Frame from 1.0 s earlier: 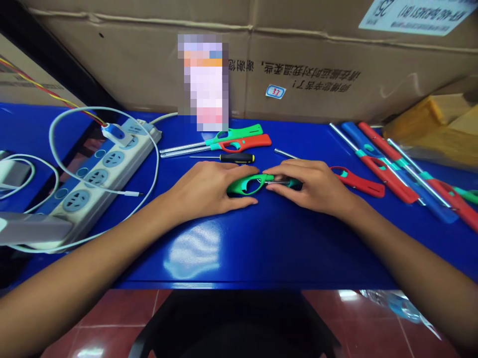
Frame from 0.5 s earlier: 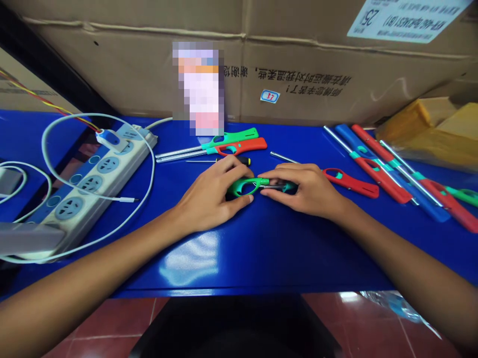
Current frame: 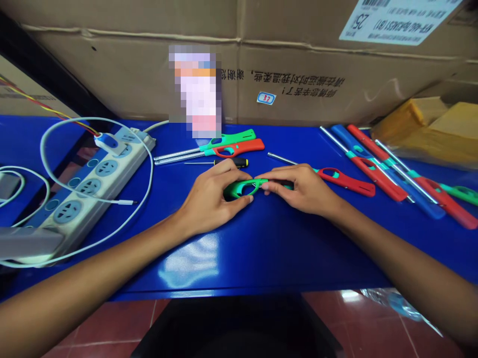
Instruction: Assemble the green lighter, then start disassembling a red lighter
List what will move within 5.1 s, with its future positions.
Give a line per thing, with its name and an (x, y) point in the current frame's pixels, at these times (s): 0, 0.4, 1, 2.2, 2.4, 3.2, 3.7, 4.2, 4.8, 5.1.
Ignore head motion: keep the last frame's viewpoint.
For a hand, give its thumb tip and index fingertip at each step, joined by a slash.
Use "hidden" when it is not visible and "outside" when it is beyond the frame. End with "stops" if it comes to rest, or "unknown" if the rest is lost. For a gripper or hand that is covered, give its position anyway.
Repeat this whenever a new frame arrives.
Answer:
right hand: (262, 187)/(253, 186) (263, 191)/(254, 185) (267, 188)/(271, 183) (268, 187)/(264, 184) (267, 187)/(261, 187) (263, 190)/(260, 189) (263, 190)/(259, 191) (263, 188)/(263, 193) (259, 183)/(259, 184) (259, 185)/(257, 187)

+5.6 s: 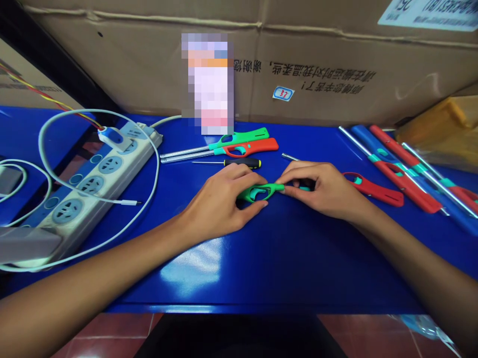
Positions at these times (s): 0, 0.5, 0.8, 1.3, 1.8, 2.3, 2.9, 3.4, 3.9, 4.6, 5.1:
green lighter body with wires: (260, 194) (262, 194) (261, 194) (260, 194) (259, 195) (253, 192) (248, 193) (248, 192) (258, 194) stops
left hand: (265, 203)/(269, 189) (264, 203)/(267, 189) (265, 204)/(265, 188) (262, 204)/(265, 189) (262, 204)/(264, 190) (261, 204)/(266, 186) (260, 204)/(263, 192) (259, 204)/(259, 194) (261, 205)/(265, 190) stops
right hand: (277, 189)/(274, 191) (281, 190)/(276, 188) (283, 189)/(274, 183) (279, 193)/(270, 185) (278, 196)/(266, 184) (264, 191)/(267, 181) (250, 193)/(267, 187) (251, 194)/(263, 189) (275, 195)/(272, 191) stops

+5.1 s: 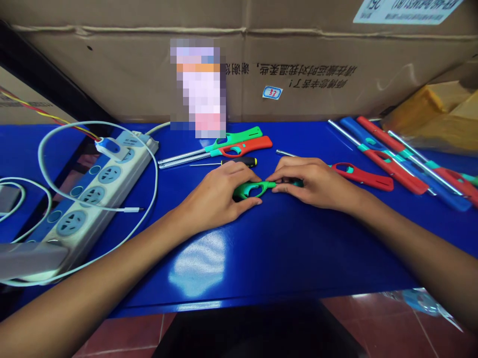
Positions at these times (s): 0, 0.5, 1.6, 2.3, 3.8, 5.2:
green lighter casing half: (252, 188) (251, 190) (255, 185) (254, 186) (256, 179) (254, 187)
right hand: (274, 190)/(266, 188) (273, 192)/(266, 189) (273, 191)/(265, 187) (272, 189)/(263, 187) (278, 178)/(267, 178) (270, 190)/(264, 187)

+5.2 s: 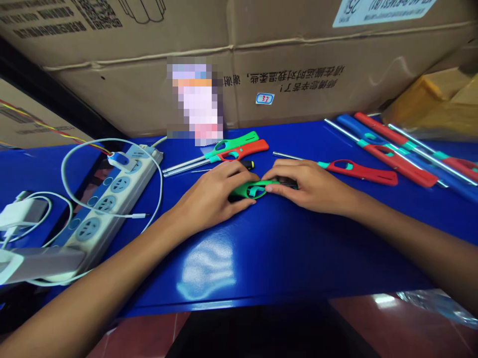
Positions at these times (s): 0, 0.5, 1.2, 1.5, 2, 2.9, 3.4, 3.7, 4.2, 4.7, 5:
green lighter body with wires: (255, 191) (257, 191) (259, 187) (258, 188) (256, 191) (250, 193) (247, 193) (246, 198) (249, 194) (243, 195) (241, 195)
green lighter casing half: (251, 188) (252, 188) (252, 181) (251, 180) (250, 178) (250, 172) (246, 168) (243, 183) stops
left hand: (255, 202)/(262, 185) (258, 200)/(263, 185) (257, 191)/(260, 174) (257, 190)/(260, 175) (257, 186)/(259, 172) (254, 178)/(256, 168) (247, 172)/(252, 168) (243, 172)/(246, 168) (235, 185)/(248, 184) (240, 186)/(245, 186) (241, 183)/(248, 182)
right hand: (266, 190)/(261, 188) (268, 197)/(263, 189) (270, 190)/(267, 186) (271, 189)/(262, 186) (273, 188)/(259, 187) (277, 185)/(257, 188) (276, 186)/(256, 189) (278, 187)/(259, 191) (277, 189)/(264, 188) (252, 202)/(252, 199) (252, 196)/(250, 198)

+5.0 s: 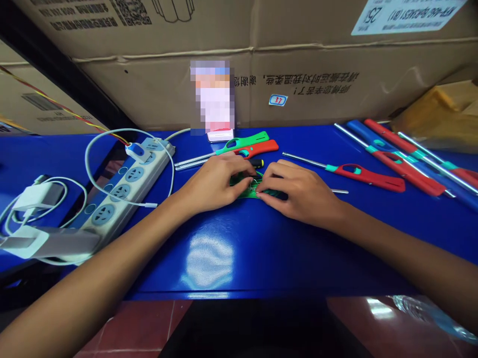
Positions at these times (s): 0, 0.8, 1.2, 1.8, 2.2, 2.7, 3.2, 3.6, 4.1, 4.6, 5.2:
green lighter body with wires: (251, 191) (262, 190) stops
left hand: (251, 180)/(258, 179) (256, 173)/(262, 171) (261, 173)/(263, 169) stops
right hand: (261, 193)/(259, 195) (272, 165)/(271, 171) (277, 162)/(274, 166) (272, 173)/(273, 178) (270, 178)/(272, 181) (269, 176)/(272, 180) (271, 174)/(271, 177) (273, 174)/(270, 179) (272, 173)/(276, 175) (272, 175)/(269, 175) (276, 169)/(269, 169)

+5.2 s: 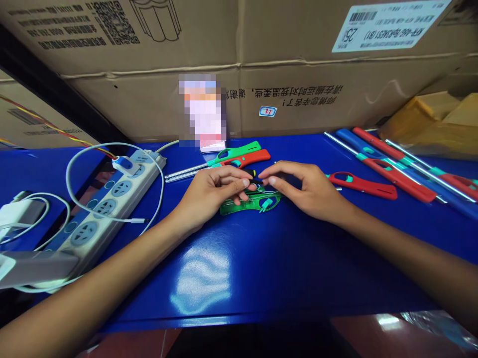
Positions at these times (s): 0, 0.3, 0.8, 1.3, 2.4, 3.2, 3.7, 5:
left hand: (254, 183)/(255, 180) (254, 182)/(253, 180) (253, 181)/(254, 177) (255, 184)/(255, 182) (257, 189)/(257, 185) (256, 189)/(257, 185) (259, 191)/(260, 187) (256, 186)/(255, 183)
right hand: (267, 180)/(260, 181) (263, 195)/(264, 195) (263, 189)/(261, 190) (263, 189)/(263, 191) (262, 187)/(265, 189) (263, 187)/(266, 190) (267, 188)/(264, 185) (264, 197)/(268, 192)

